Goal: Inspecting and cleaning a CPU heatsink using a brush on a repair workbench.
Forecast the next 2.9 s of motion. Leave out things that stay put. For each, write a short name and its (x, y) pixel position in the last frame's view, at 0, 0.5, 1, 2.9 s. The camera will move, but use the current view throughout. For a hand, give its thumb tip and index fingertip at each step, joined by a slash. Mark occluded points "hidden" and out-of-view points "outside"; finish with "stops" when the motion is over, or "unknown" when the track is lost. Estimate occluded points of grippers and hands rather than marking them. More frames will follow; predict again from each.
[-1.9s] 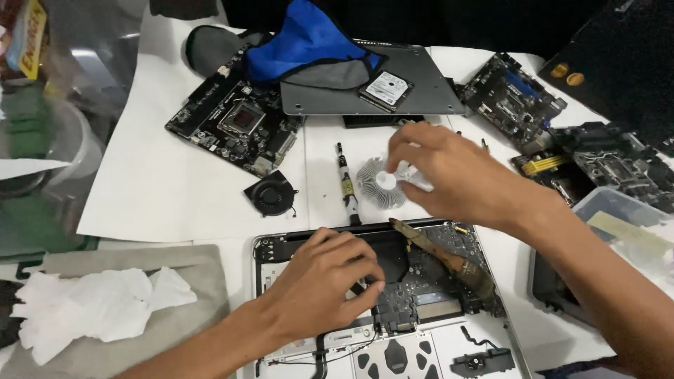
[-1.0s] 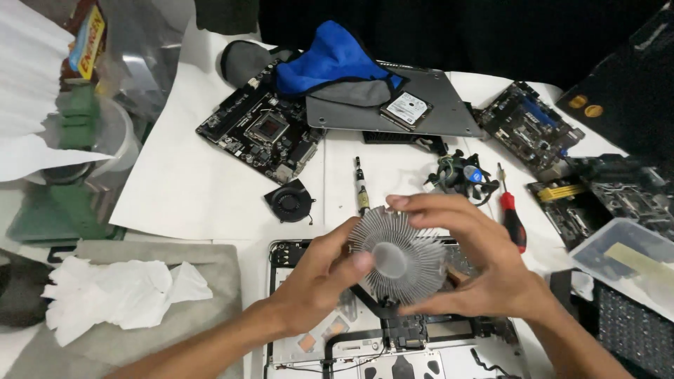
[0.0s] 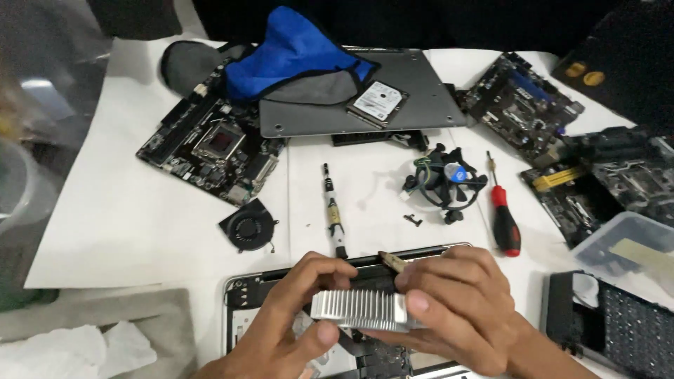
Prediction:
round finned aluminum CPU heatsink: (360, 311) (372, 322) (349, 302) (378, 334)
left hand: (326, 315)/(356, 273) (350, 349)/(377, 281) (344, 337)/(343, 246) unknown
right hand: (361, 323)/(412, 290) (391, 355)/(406, 300) (397, 369)/(401, 294) outside/(384, 265)

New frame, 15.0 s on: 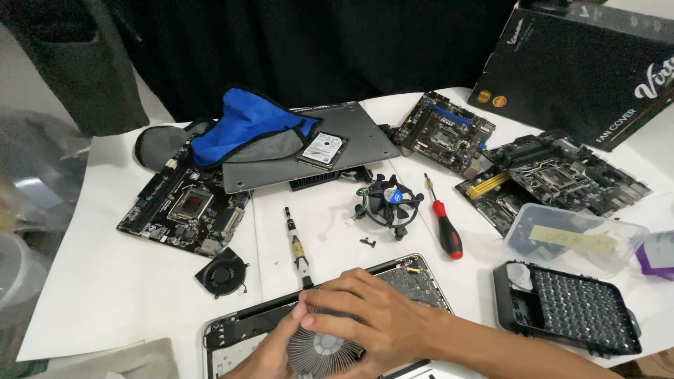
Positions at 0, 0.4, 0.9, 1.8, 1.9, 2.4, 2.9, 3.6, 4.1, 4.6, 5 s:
round finned aluminum CPU heatsink: (325, 343) (326, 343) (326, 343) (331, 345) (325, 347) (341, 321) (330, 294) (322, 322) (335, 325) (327, 306) (324, 311)
left hand: (319, 360)/(311, 302) (317, 351)/(313, 299) (325, 371)/(307, 304) (298, 321)/(344, 317) (300, 321)/(351, 302) (279, 293)/(324, 286) (272, 299)/(307, 280) (299, 334)/(331, 269) (299, 327)/(328, 277) (315, 322)/(311, 271) (329, 325)/(327, 276)
right hand: outside/(305, 318) outside/(307, 318) outside/(306, 320) outside/(337, 320) outside/(339, 320) (331, 375)/(364, 279) (326, 339)/(355, 252) (324, 362)/(341, 290) outside/(349, 287) (319, 343)/(343, 281) (319, 343)/(338, 298)

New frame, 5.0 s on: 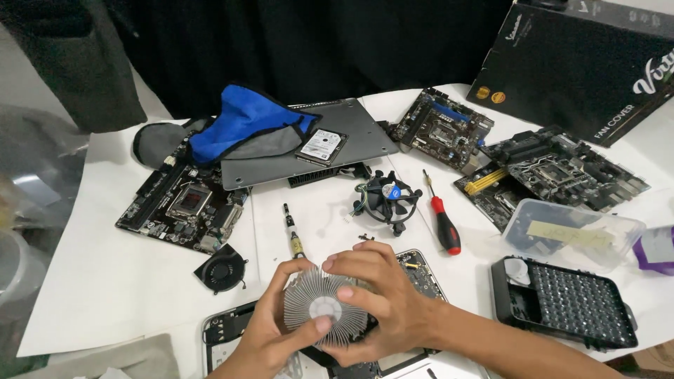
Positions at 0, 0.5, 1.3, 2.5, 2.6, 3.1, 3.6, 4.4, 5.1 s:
round finned aluminum CPU heatsink: (325, 308) (323, 308) (324, 325) (332, 327) (332, 328) (335, 330) (326, 335) (328, 335) (330, 300)
left hand: (330, 322)/(328, 274) (323, 322)/(317, 272) (321, 326)/(333, 287) (283, 316)/(300, 306) (286, 319)/(306, 301) (277, 343)/(345, 297) (291, 358)/(342, 281) (292, 351)/(341, 291) (307, 295)/(325, 274)
right hand: (320, 340)/(340, 295) (320, 358)/(350, 303) outside/(323, 294) (332, 374)/(346, 285) (334, 373)/(342, 281) outside/(339, 284) outside/(330, 289) outside/(332, 293) (324, 347)/(342, 259)

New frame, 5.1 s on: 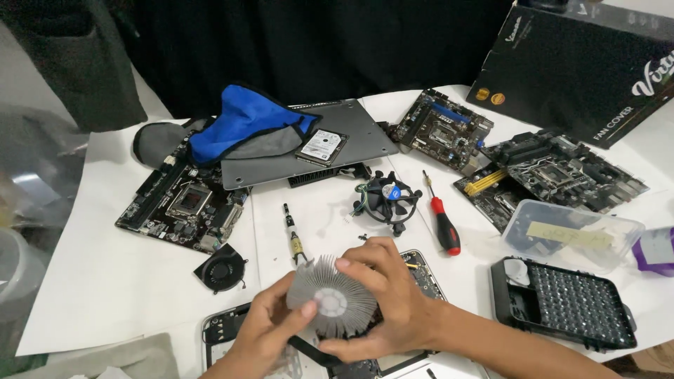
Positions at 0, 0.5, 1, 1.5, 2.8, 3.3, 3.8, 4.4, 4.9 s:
round finned aluminum CPU heatsink: (332, 301) (317, 294) (311, 288) (322, 271) (340, 297) stops
left hand: (309, 296)/(327, 275) (305, 294)/(315, 277) (278, 283)/(315, 280) (291, 282)/(316, 271) (315, 313)/(320, 298) (306, 313)/(316, 301) (308, 309)/(317, 297) stops
right hand: (326, 348)/(345, 260) (335, 295)/(327, 261) (346, 280)/(330, 277) (368, 253)/(335, 260) (360, 301)/(361, 282) (356, 304)/(366, 290) stops

